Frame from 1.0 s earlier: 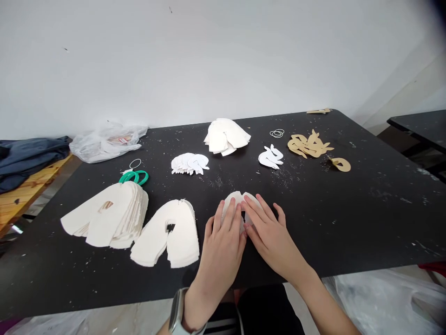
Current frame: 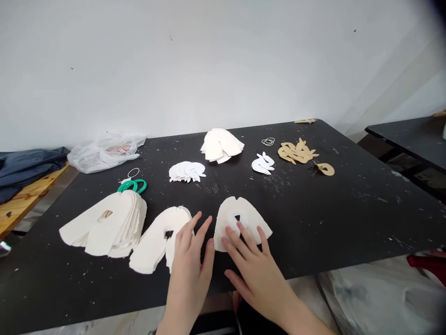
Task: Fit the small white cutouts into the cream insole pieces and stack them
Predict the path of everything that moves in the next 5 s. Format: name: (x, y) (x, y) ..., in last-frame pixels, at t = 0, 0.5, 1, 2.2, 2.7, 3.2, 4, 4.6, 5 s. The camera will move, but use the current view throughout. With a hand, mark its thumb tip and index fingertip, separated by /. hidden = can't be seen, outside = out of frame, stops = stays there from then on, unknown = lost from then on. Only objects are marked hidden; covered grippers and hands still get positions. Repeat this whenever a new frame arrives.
cream U-shaped insole piece: (240, 215) (234, 265) (247, 216) (241, 219) (242, 215) (204, 186) (185, 178) (188, 182) (188, 184)
small white cutout: (237, 214) (233, 262) hidden hidden hidden hidden hidden hidden hidden
cream U-shaped insole piece: (223, 143) (223, 143) (223, 143) (223, 143) (223, 143) (223, 143) (219, 145) (225, 137) (261, 144)
left hand: (210, 240)/(213, 219) (183, 252)/(192, 250) (238, 241)/(232, 214) (234, 233)/(230, 211) (236, 230)/(232, 210) (193, 195)/(198, 180) (177, 185)/(182, 174) (178, 188)/(182, 178) (178, 188)/(182, 179)
right hand: (232, 269)/(222, 240) (253, 290)/(242, 300) (280, 221)/(276, 203) (263, 237)/(257, 217) (261, 235)/(253, 217) (233, 160)/(230, 157) (225, 143)/(228, 139) (235, 127)/(235, 128) (255, 124)/(255, 126)

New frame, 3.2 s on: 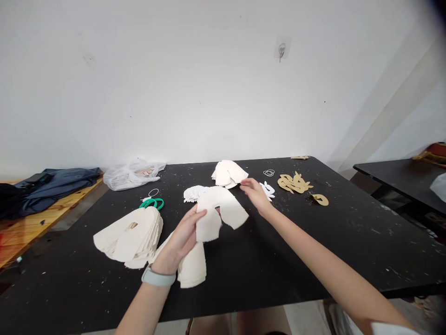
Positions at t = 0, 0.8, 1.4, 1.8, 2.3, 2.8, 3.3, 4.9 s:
cream U-shaped insole piece: (219, 204) (203, 198) (203, 201) stops
cream U-shaped insole piece: (231, 172) (229, 173) (235, 167) (264, 175) (256, 186) (260, 183) (236, 184) (252, 179)
left hand: (211, 210)/(213, 199) (196, 202)/(200, 195) (196, 205)/(199, 198) (196, 205)/(199, 199) (195, 203)/(200, 198) stops
right hand: (241, 185)/(238, 183) (233, 171)/(236, 168) (242, 160)/(242, 160) (258, 159)/(258, 160) (255, 174)/(254, 174) (252, 166)/(252, 171) (233, 173)/(236, 173) (250, 164)/(250, 169)

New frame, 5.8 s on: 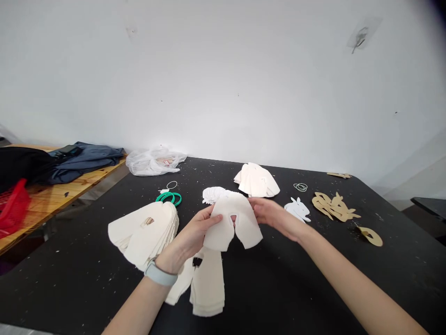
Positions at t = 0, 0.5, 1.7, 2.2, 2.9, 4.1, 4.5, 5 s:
cream U-shaped insole piece: (233, 213) (258, 231) (315, 271) (266, 302) (274, 296) (260, 242) (259, 220) (269, 174)
small white cutout: hidden hidden hidden (270, 308) (273, 310) (258, 246) (259, 225) (270, 175)
left hand: (225, 214)/(230, 207) (256, 247)/(252, 224) (268, 288)/(261, 242) (258, 324)/(264, 291) outside/(266, 283) (259, 269)/(254, 221) (257, 249)/(248, 203) (238, 221)/(229, 200)
right hand: (253, 205)/(241, 202) (267, 250)/(256, 238) (355, 298)/(315, 294) outside outside/(280, 309) (270, 269)/(263, 249) (265, 252)/(264, 227) (277, 185)/(274, 178)

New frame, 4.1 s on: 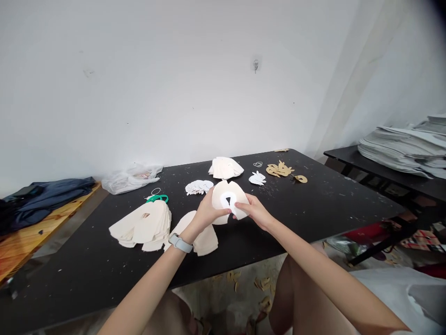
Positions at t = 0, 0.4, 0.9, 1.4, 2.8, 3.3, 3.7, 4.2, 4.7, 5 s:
cream U-shaped insole piece: (229, 195) (227, 186) (229, 158) (229, 163) (226, 167) stops
small white cutout: (228, 197) (227, 188) (230, 158) hidden hidden hidden hidden hidden hidden hidden
cream U-shaped insole piece: (193, 231) (193, 231) (193, 231) (193, 231) (193, 231) (193, 231) (193, 231) (193, 231) (196, 219) (215, 214)
left hand: (232, 210)/(223, 186) (230, 203)/(218, 178) (213, 190)/(205, 182) (211, 192)/(209, 186) (206, 192)/(207, 187) (205, 191)/(206, 187) (201, 191)/(203, 186) (202, 205)/(204, 207) (201, 209)/(200, 212) (219, 200)/(215, 206)
right hand: (235, 203)/(232, 199) (233, 200)/(231, 188) (235, 163)/(233, 159) (219, 175)/(220, 172) (232, 158)/(233, 156) (223, 152)/(224, 149) (233, 168)/(229, 157) (261, 171)/(259, 167) (275, 165)/(274, 167) (288, 160)/(287, 160)

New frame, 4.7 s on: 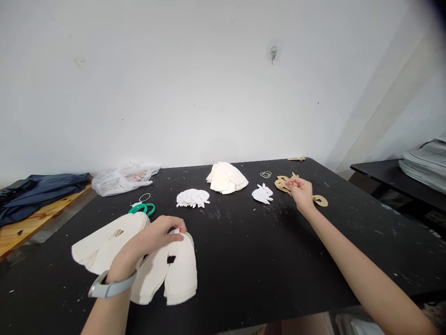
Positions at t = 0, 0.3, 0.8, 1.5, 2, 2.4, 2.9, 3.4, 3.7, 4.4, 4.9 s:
cream U-shaped insole piece: (172, 253) (191, 261) (243, 255) (238, 252) (235, 254) stops
small white cutout: hidden hidden hidden (260, 195) hidden hidden hidden (227, 233) stops
brown backing paper: hidden hidden hidden hidden (240, 229) (233, 236) (229, 237) hidden hidden hidden hidden
left hand: (183, 236)/(181, 239) (203, 234)/(198, 238) (238, 275)/(249, 255) (229, 259)/(244, 258) (227, 232)/(232, 226) (234, 242)/(236, 246) (231, 239)/(229, 248) (234, 242)/(228, 245) (233, 239)/(228, 244) stops
right hand: (287, 183)/(285, 185) (305, 178)/(303, 177) (265, 197)/(262, 188) (261, 199)/(258, 195) (243, 215)/(245, 225) (233, 226)/(236, 237) (238, 227)/(235, 225) (233, 246)/(234, 251) (233, 241)/(236, 251) (234, 238)/(238, 247) (235, 240)/(238, 247)

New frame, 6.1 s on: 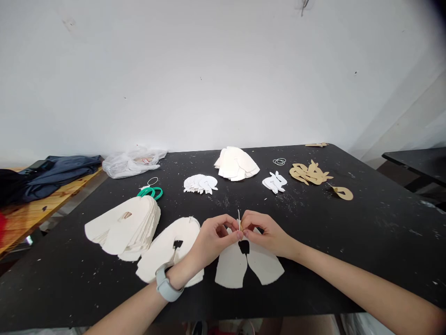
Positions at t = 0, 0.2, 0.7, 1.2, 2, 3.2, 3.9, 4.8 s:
small white cutout: (239, 222) (240, 224) (238, 218) (239, 213) (247, 222) (252, 251) (249, 231) (241, 215)
brown backing paper: (241, 223) (242, 222) (250, 215) (259, 197) (302, 172) hidden hidden hidden
left hand: (244, 231)/(240, 234) (242, 229)/(239, 234) (237, 221)/(233, 229) (233, 216)/(229, 224) (237, 227)/(233, 227) (236, 233)/(237, 238) (242, 235)/(237, 241) (235, 222)/(232, 229)
right hand: (243, 232)/(246, 240) (244, 229)/(248, 237) (253, 211)/(257, 218) (268, 194)/(271, 199) (288, 176)/(296, 180) (255, 237)/(258, 242) (256, 217)/(258, 224) (248, 220)/(253, 228)

